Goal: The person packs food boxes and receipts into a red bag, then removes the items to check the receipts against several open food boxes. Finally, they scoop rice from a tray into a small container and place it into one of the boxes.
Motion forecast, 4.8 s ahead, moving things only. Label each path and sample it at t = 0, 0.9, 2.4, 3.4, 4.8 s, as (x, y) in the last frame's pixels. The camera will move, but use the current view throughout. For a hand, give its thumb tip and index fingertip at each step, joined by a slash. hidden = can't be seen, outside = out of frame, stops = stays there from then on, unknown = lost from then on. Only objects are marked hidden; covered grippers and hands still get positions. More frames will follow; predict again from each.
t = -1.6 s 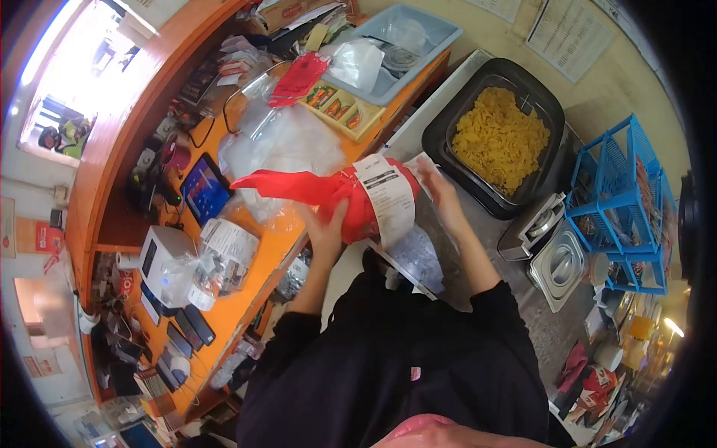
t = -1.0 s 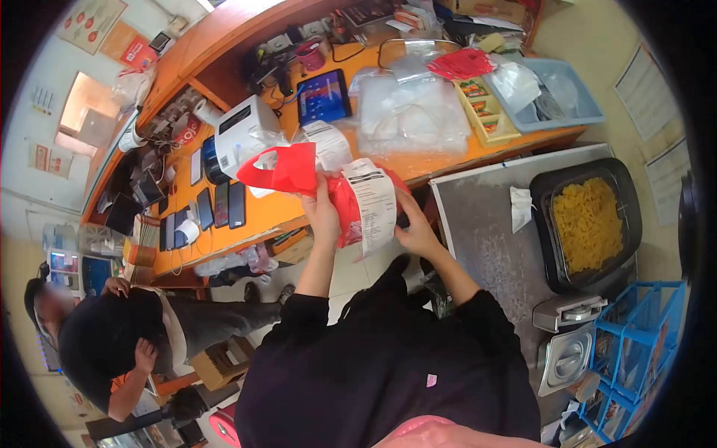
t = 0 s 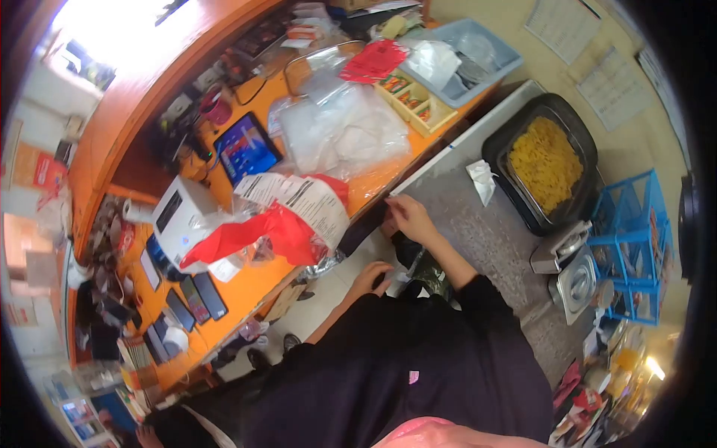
left hand: (387, 278)/(388, 266) (376, 176)/(364, 167) (572, 447)/outside (585, 437)/(586, 437) (582, 425)/(588, 421)
right hand: (395, 209)/(388, 199) (357, 153)/(355, 149) outside unknown

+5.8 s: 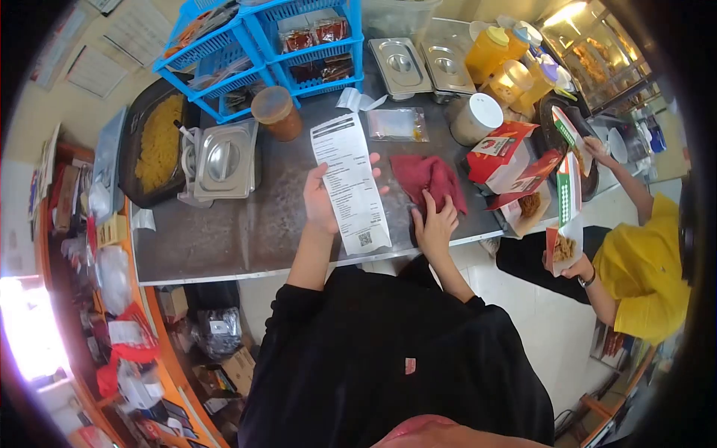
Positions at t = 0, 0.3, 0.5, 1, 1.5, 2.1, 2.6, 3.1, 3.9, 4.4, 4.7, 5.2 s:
white, green and orange box of chicken bites: (565, 230) (565, 230) (565, 230) (565, 230) (565, 230) (565, 230) (565, 230) (565, 230) (565, 230) (455, 196) (449, 197) (402, 182)
white, green and orange box of fried chicken: (572, 141) (572, 141) (572, 141) (572, 141) (572, 141) (392, 115) (383, 115) stops
long receipt with QR code: (350, 185) (340, 171) (342, 165) (389, 173) (343, 179) (321, 160) (326, 186) stops
left hand: (322, 164)/(360, 146) (311, 147)/(351, 133) (316, 140)/(358, 130) (413, 174)/(402, 155) (331, 154)/(351, 162) (288, 137)/(328, 126) (313, 172)/(301, 153) (330, 216)/(317, 181) (332, 218)/(308, 178) (351, 220)/(346, 188) (372, 233)/(363, 191) (349, 218)/(333, 186)
right hand: (417, 211)/(428, 191) (388, 191)/(396, 171) (370, 208)/(371, 188) (416, 257)/(421, 236) (388, 238)/(388, 225) (375, 145)/(379, 145) (341, 196)/(347, 202) (331, 210)/(339, 211) (325, 190)/(335, 193) (473, 212)/(485, 204) (472, 219)/(476, 213) (429, 219)/(434, 209)

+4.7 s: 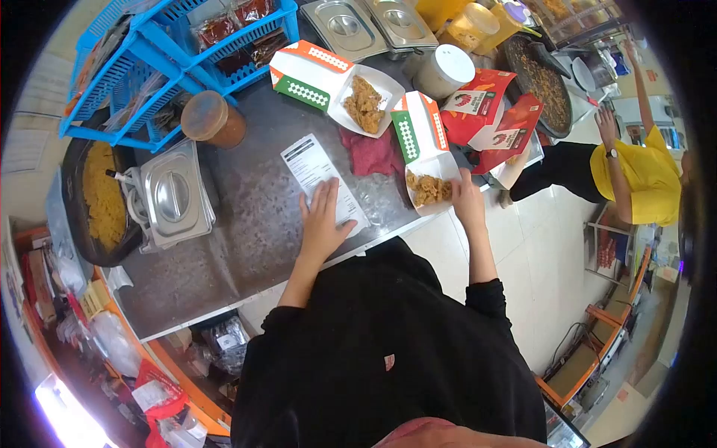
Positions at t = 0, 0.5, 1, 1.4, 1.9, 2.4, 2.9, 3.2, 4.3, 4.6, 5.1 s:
white, green and orange box of chicken bites: (427, 162) (378, 165) (309, 175) (325, 205) (323, 213) (317, 216) (310, 231) (310, 231) (291, 217) (280, 219) (282, 230)
left hand: (356, 224)/(335, 182) (328, 216)/(300, 187) (290, 166)/(268, 157) (285, 226)/(281, 225) (285, 235)/(281, 228) (286, 233)/(288, 216) (281, 245)/(269, 244) (291, 257)/(267, 258) (280, 235)/(268, 238) (269, 247)/(263, 248) (204, 424)/(206, 429)
right hand: (458, 182)/(460, 174) (417, 200)/(420, 188) (309, 154)/(323, 139) (361, 193)/(353, 170) (342, 199)/(333, 187) (322, 217)/(315, 205) (317, 220)/(315, 208) (335, 211)/(330, 220) (299, 211)/(302, 215) (292, 201)/(300, 203) (217, 362)/(222, 351)

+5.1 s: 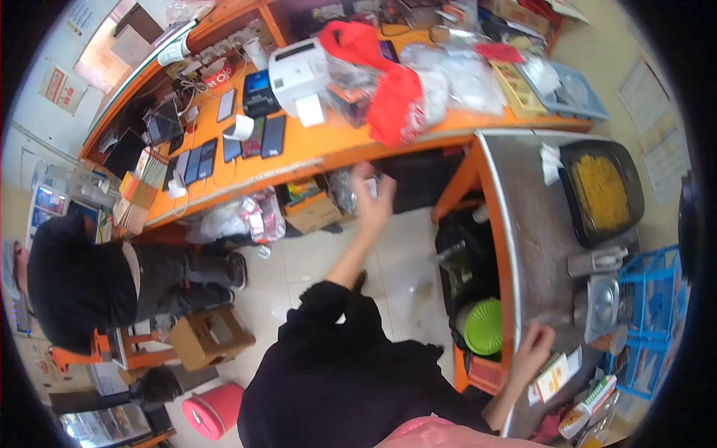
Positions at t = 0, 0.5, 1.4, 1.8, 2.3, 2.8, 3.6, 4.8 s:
narrow white order slip: (310, 110) (316, 123) (486, 217) (555, 268) (544, 266) (544, 264) (552, 263) (554, 271)
left hand: (390, 180)/(366, 166) (306, 115)/(317, 121) (504, 195)/(504, 191) (573, 251)/(572, 246) (558, 254)/(573, 239) (550, 259)/(560, 259) (557, 257)/(576, 241) (545, 275)/(564, 265)
right hand: (534, 324)/(535, 330) (320, 119)/(330, 117) (489, 229)/(485, 227) (555, 280)/(551, 277) (544, 276)/(543, 276) (564, 268)/(574, 279) (576, 255)/(587, 276) (545, 365)/(566, 388)

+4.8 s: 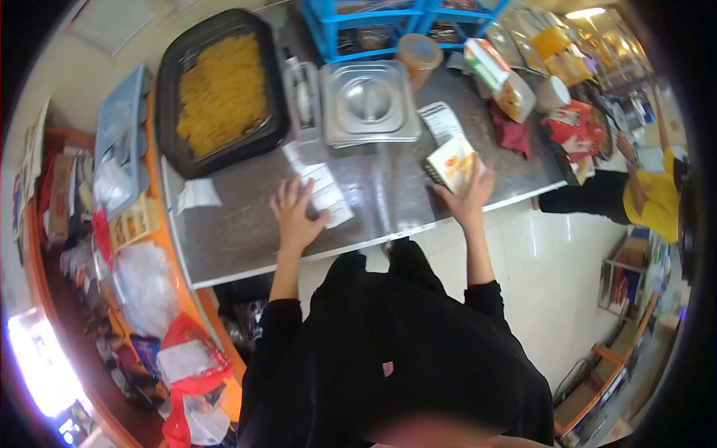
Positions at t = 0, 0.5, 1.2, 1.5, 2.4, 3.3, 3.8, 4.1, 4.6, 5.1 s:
white, green and orange box of chicken bites: (453, 165) (413, 176) (441, 190) (383, 225) (275, 265) (266, 203) (261, 207) (263, 199) (270, 195) (284, 211)
long receipt with QR code: (443, 125) (443, 125) (443, 125) (443, 125) (393, 169) stops
left hand: (326, 212)/(312, 181) (425, 202)/(398, 171) (459, 219)/(423, 183) (391, 238)/(352, 241) (273, 281)/(253, 284) (250, 222)/(241, 217) (248, 225)/(237, 222) (262, 215)/(233, 216) (266, 211)/(240, 211) (276, 228)/(257, 225)
right hand: (440, 188)/(476, 157) (432, 198)/(445, 166) (468, 199)/(466, 169) (442, 193)/(439, 164) (390, 182)/(394, 176) (302, 129)/(299, 138) (301, 139)/(296, 147) (311, 146)/(302, 155) (316, 170)/(317, 175) (298, 232)/(305, 238)

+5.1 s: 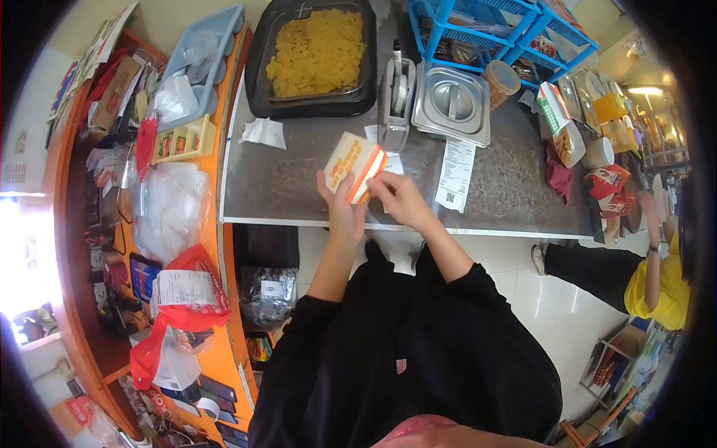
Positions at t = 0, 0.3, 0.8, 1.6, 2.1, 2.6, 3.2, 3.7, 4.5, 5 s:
white, green and orange box of chicken bites: (355, 168) (360, 195) (375, 202) (347, 170) (342, 164) stops
white, green and orange box of fried chicken: (561, 127) (561, 127) (561, 127) (561, 127) (561, 127) (561, 127) (561, 127) (557, 129) (530, 186) (516, 211)
narrow white order slip: (388, 158) (388, 158) (388, 158) (388, 158) (387, 175) (394, 180) (407, 181) (415, 176) stops
left hand: (349, 176)/(323, 173) (353, 201)/(328, 197) (356, 208)/(363, 196) (347, 188)/(314, 167) (385, 218)/(375, 198) (398, 177)/(382, 167) (407, 169)/(395, 155) (547, 181)/(534, 160) (531, 175)/(522, 157) (496, 206)/(494, 203)
right hand: (369, 185)/(371, 196) (372, 204)/(384, 211) (381, 226)/(388, 208) (397, 185)/(407, 169) (396, 179)/(401, 169) (415, 189)/(414, 184) (464, 220)/(468, 218) (582, 148)/(588, 147) (543, 164)/(548, 167) (540, 225)/(540, 211)

